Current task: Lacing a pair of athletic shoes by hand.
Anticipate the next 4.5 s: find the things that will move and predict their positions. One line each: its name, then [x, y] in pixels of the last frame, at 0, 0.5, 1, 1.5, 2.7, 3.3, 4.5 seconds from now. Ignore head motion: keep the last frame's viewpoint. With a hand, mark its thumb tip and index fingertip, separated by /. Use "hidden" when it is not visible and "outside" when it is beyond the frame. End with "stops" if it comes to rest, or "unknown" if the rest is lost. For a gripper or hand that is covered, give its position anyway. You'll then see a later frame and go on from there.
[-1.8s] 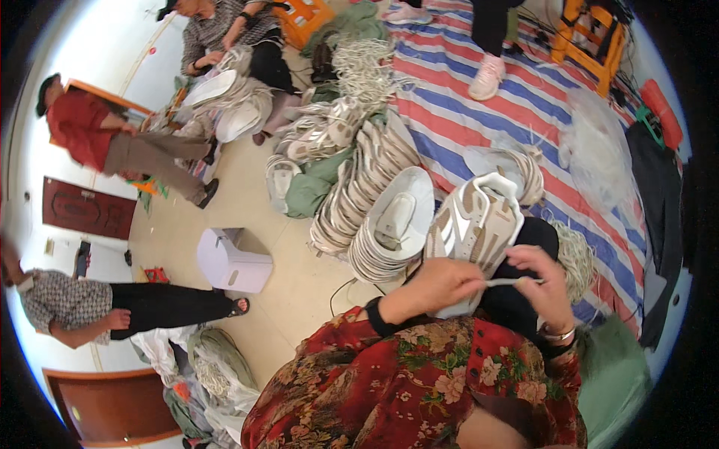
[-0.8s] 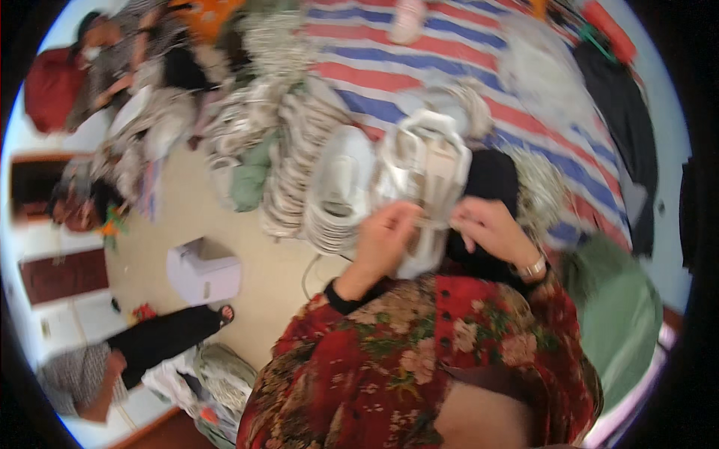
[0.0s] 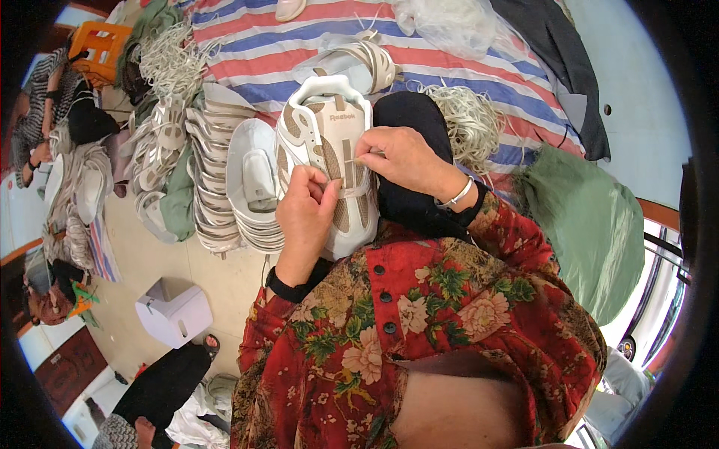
left hand: [336, 183]/[320, 184] [336, 188]/[316, 186] [336, 185]/[318, 183] [338, 187]/[320, 185] [344, 182]/[333, 179] [348, 190]/[350, 172] [347, 188]/[344, 179]
right hand: [363, 159]/[366, 156] [365, 184]/[369, 180] [366, 180]/[367, 179] [367, 187]/[370, 187] [364, 178]/[367, 177] [369, 173]/[369, 178] [367, 172]/[368, 181]

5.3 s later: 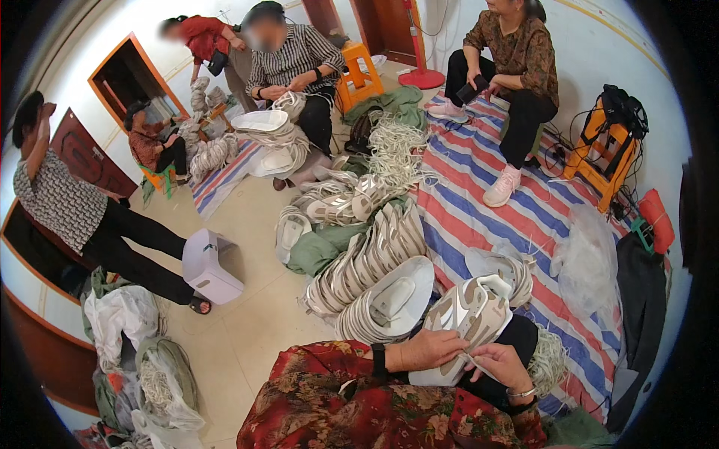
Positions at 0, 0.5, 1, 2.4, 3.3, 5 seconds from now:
flat cream shoelace: [471, 359] [472, 361] [470, 360] [473, 363] [467, 357] [443, 338]
left hand: [458, 353]/[468, 343] [462, 353]/[460, 347] [459, 345]/[460, 338] [471, 351]/[450, 350] [449, 357]/[450, 364] [367, 268]/[377, 287]

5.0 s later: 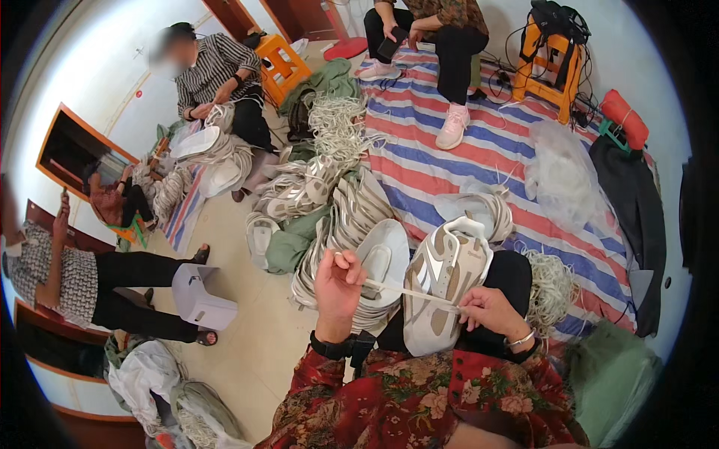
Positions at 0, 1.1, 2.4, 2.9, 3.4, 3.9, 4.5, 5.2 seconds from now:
flat cream shoelace: [427, 296] [428, 296] [447, 308] [443, 312] [444, 308] [455, 304] [462, 307] [460, 314]
left hand: [325, 251]/[339, 267] [317, 256]/[332, 269] [216, 305]/[210, 304] [155, 352]/[149, 353] [154, 353]/[144, 354] [342, 264]/[342, 255] [464, 289]/[461, 284] [463, 303]/[458, 303]
right hand: [465, 309]/[462, 308] [463, 305]/[467, 307] [637, 312]/[636, 299] [635, 314]/[639, 297] [632, 296]/[635, 280] [552, 277]/[547, 282] [474, 306]/[475, 303] [475, 311]/[477, 311]

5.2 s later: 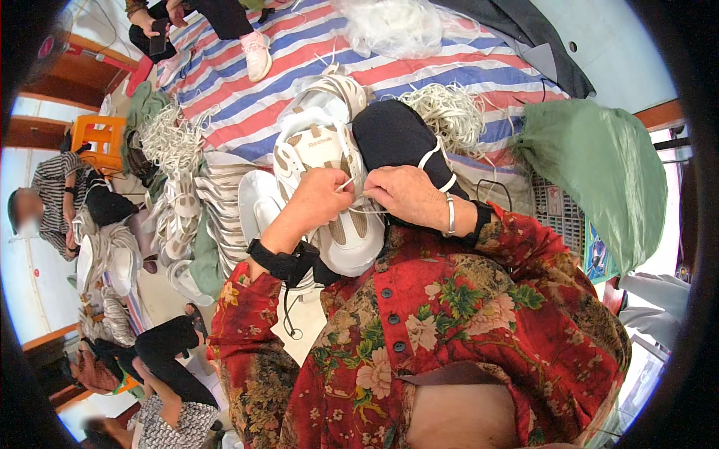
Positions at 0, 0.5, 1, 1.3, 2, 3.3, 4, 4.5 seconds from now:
flat cream shoelace: [359, 207] [377, 203] [372, 198] [360, 200] [371, 205] [367, 209] [353, 205] [341, 210]
left hand: [352, 195]/[349, 198] [362, 200]/[353, 197] [363, 200]/[357, 196] [354, 199]/[351, 188] [348, 188]/[346, 189] [348, 194]/[342, 195] [295, 206]/[294, 190] [316, 209]/[320, 209]
right hand: [371, 193]/[375, 191] [377, 197]/[383, 204] [373, 199]/[376, 207] [363, 193]/[359, 178] [372, 202]/[366, 189] [368, 196]/[368, 188] [349, 186]/[356, 179] [359, 204]/[345, 197]

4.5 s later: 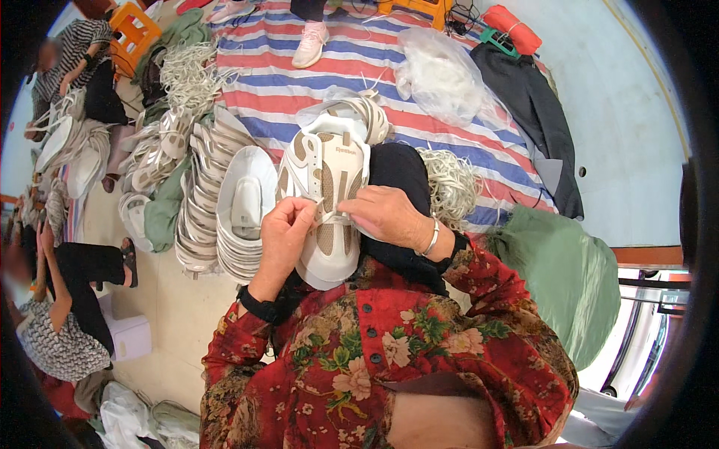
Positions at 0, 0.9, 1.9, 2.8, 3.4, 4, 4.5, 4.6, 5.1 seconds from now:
flat cream shoelace: [335, 219] [356, 217] [335, 215] [326, 220] [343, 220] [383, 205] [372, 230] [370, 228] [362, 218]
left hand: [312, 207]/[315, 209] [314, 219]/[310, 223] [315, 219]/[311, 220] [322, 208]/[320, 190] [325, 221]/[315, 210] [365, 194]/[364, 147] [322, 183]/[341, 187] [315, 179]/[331, 181] [324, 176]/[338, 172]
right hand: [353, 221]/[346, 209] [367, 167]/[366, 164] [338, 207]/[325, 205] [338, 220]/[341, 212] [329, 210]/[334, 204] [410, 133]/[409, 131] [364, 178]/[350, 198] [364, 171]/[352, 188] [356, 162]/[342, 163]

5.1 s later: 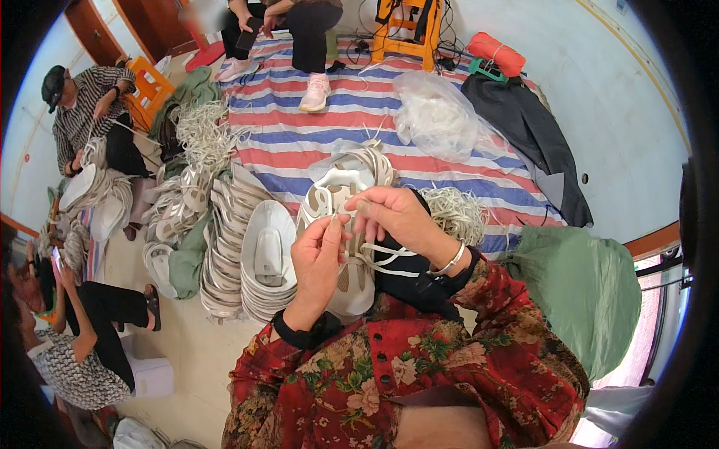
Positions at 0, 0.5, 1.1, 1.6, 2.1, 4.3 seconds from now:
flat cream shoelace: [371, 256] [368, 264] [377, 250] [385, 240] [392, 221] [367, 250]
left hand: [335, 223]/[347, 219] [345, 230]/[342, 224] [364, 279]/[337, 227] [345, 232]/[339, 205] [375, 222]/[382, 238] [339, 265]/[331, 261]
right hand: [361, 208]/[350, 211] [344, 210]/[329, 220] [468, 71]/[454, 69] [581, 81]/[572, 75] [594, 80]/[590, 59] [386, 241]/[379, 256]

